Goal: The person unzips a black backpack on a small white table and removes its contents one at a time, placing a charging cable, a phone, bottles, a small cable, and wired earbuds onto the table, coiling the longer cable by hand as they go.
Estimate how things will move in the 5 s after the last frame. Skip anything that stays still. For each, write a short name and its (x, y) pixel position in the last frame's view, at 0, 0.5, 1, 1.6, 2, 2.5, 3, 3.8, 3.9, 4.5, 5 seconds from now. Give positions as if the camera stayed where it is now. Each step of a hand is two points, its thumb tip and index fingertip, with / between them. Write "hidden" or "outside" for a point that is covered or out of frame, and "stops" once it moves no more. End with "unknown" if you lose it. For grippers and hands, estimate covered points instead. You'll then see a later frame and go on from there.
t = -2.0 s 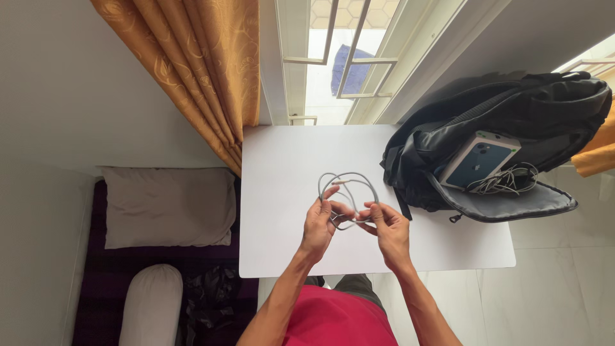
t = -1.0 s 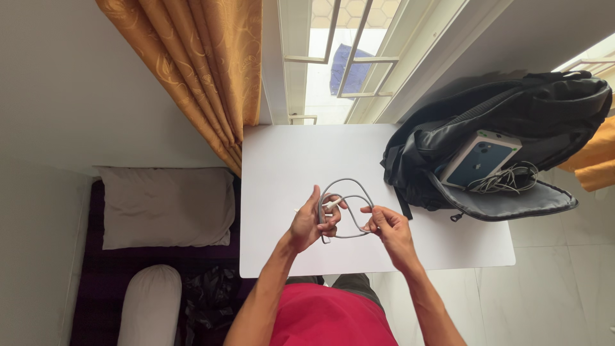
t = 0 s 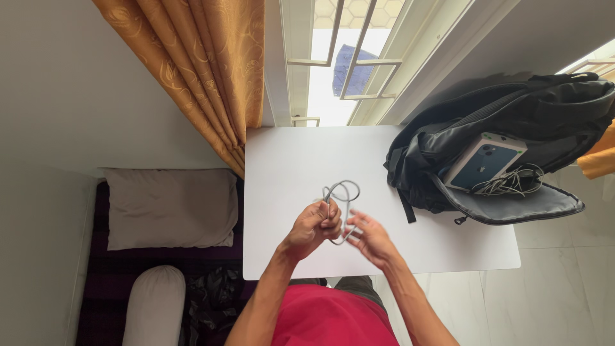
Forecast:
grey charging cable: (340, 207) (346, 212) (351, 219) (355, 223) (358, 221) (371, 218) (374, 225) (383, 216) (386, 214) (469, 183) (542, 175)
left hand: (322, 198)/(329, 218) (318, 202)/(330, 214) (322, 199)/(344, 208) (350, 209)/(354, 219) (352, 211)/(355, 224) (357, 205)/(353, 225) (360, 212)/(362, 211) (361, 206)/(364, 212) (362, 204)/(366, 210) (433, 181)/(439, 174) (506, 178)/(503, 173)
right hand: (354, 215)/(349, 209) (381, 201)/(370, 194) (379, 206)/(369, 201) (380, 216)/(366, 207) (373, 210)/(366, 198) (391, 212)/(377, 201) (396, 210)/(376, 218) (406, 217)/(387, 212) (409, 216)/(392, 213) (483, 203)/(481, 188) (548, 189)/(545, 177)

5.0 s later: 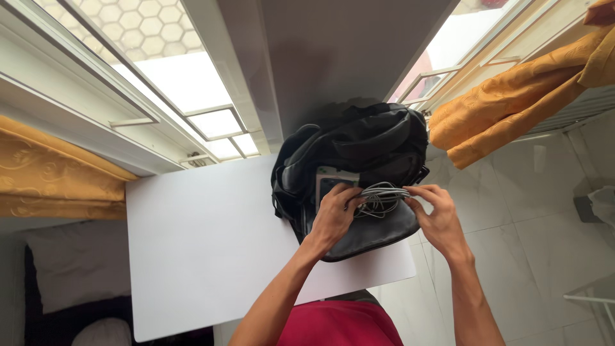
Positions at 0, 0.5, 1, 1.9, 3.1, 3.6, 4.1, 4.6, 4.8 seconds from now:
left hand: (362, 197)/(363, 191) (352, 202)/(371, 180) (387, 209)/(370, 193) (387, 224)/(386, 216) (387, 208)/(389, 194) (391, 205)/(386, 191) (393, 205)/(386, 189) (386, 205)/(384, 189) (384, 203)/(385, 189)

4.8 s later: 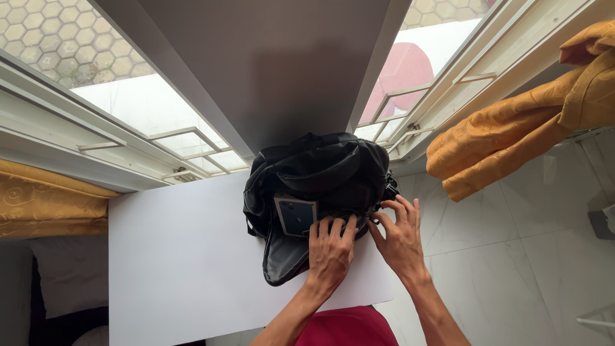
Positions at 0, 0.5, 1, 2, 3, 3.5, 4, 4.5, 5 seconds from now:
left hand: (352, 230)/(352, 215) (359, 230)/(353, 220) (364, 224)/(363, 211) (364, 217)/(359, 216) (348, 221)/(342, 221) (330, 221)/(325, 224) (304, 218)/(300, 219) (297, 215)/(292, 217) (292, 216)/(290, 216)
right hand: (369, 224)/(372, 216) (372, 222)/(377, 218) (369, 228)/(371, 221) (373, 226)/(373, 215) (359, 224)/(356, 216) (346, 234)/(346, 218) (337, 222)/(341, 214) (323, 219)/(327, 213) (313, 220)/(318, 215)

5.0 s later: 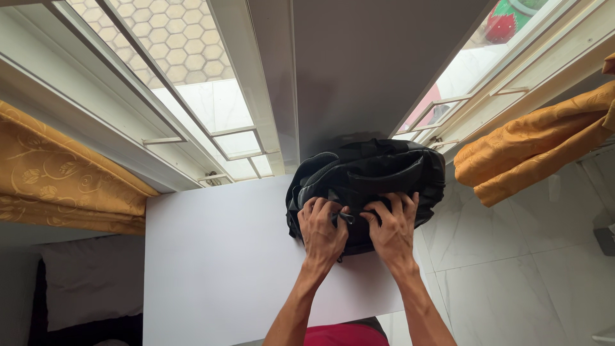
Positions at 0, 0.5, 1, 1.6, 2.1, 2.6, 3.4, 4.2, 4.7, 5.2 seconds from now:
black backpack: (363, 197) (364, 194) (363, 196) (366, 194) (366, 194) (367, 193) (371, 192) stops
left hand: (344, 209)/(340, 210) (338, 209)/(335, 212) (334, 210)/(329, 213) (325, 214)/(322, 220) (325, 216)/(324, 223) (322, 216)/(320, 224) (320, 219)/(319, 226) (322, 220)/(321, 229) (318, 227)/(314, 235) (324, 223)/(317, 217)
right hand: (362, 214)/(367, 209) (350, 219)/(356, 207) (355, 215)/(359, 211) (362, 218)/(366, 214) (338, 233)/(343, 217) (342, 224)/(345, 222) (334, 225)/(334, 220) (350, 216)/(350, 217) (353, 212)/(353, 214) (347, 218)/(348, 213)

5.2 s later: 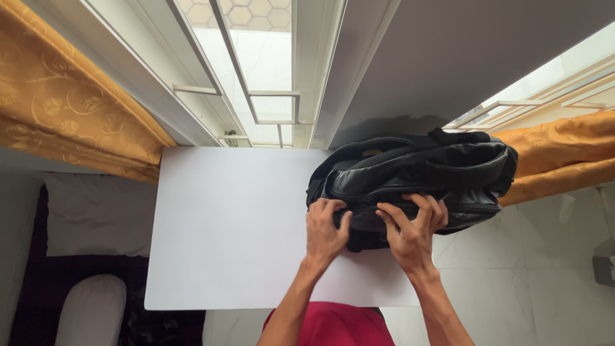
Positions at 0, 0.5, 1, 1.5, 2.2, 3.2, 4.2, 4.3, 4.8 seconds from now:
black backpack: (410, 188) (404, 187) (404, 186) (418, 178) (420, 177) (412, 178) stops
left hand: (350, 214)/(344, 206) (373, 196)/(360, 180) (359, 179)/(363, 170) (345, 150)/(348, 146) (365, 173)/(351, 160) (353, 229)/(330, 201) (293, 274)/(286, 234) (293, 275)/(285, 236) (315, 295)/(301, 256)
right hand: (378, 215)/(380, 209) (499, 199)/(504, 185) (467, 192)/(470, 181) (490, 187)/(500, 180) (494, 192)/(516, 174) (375, 258)/(389, 224) (311, 290)/(345, 253) (311, 292)/(345, 254) (336, 312)/(370, 273)

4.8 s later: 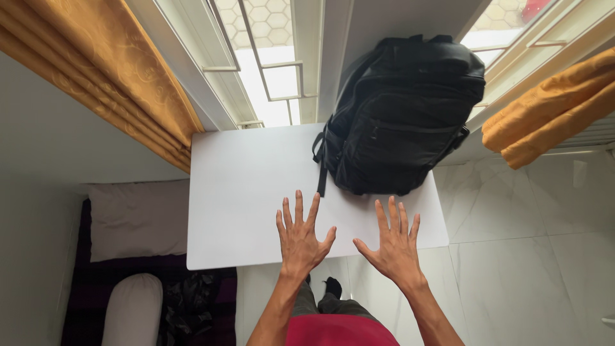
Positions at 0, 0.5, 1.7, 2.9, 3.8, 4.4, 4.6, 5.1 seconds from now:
black backpack: (400, 117) (400, 117) (400, 117) (400, 117) (388, 122) (383, 133) (383, 133) (391, 128)
left hand: (333, 231)/(317, 195) (307, 230)/(323, 202) (356, 247)/(349, 208) (359, 179)/(352, 148) (441, 167)/(445, 143) (430, 168)/(454, 135) (430, 168)/(454, 134) (439, 168)/(458, 133)
right hand: (354, 244)/(379, 203) (467, 234)/(424, 203) (372, 256)/(396, 209) (410, 171)/(446, 141) (457, 158)/(470, 140) (449, 146)/(454, 144) (452, 144)/(454, 142) (489, 128)/(488, 125)

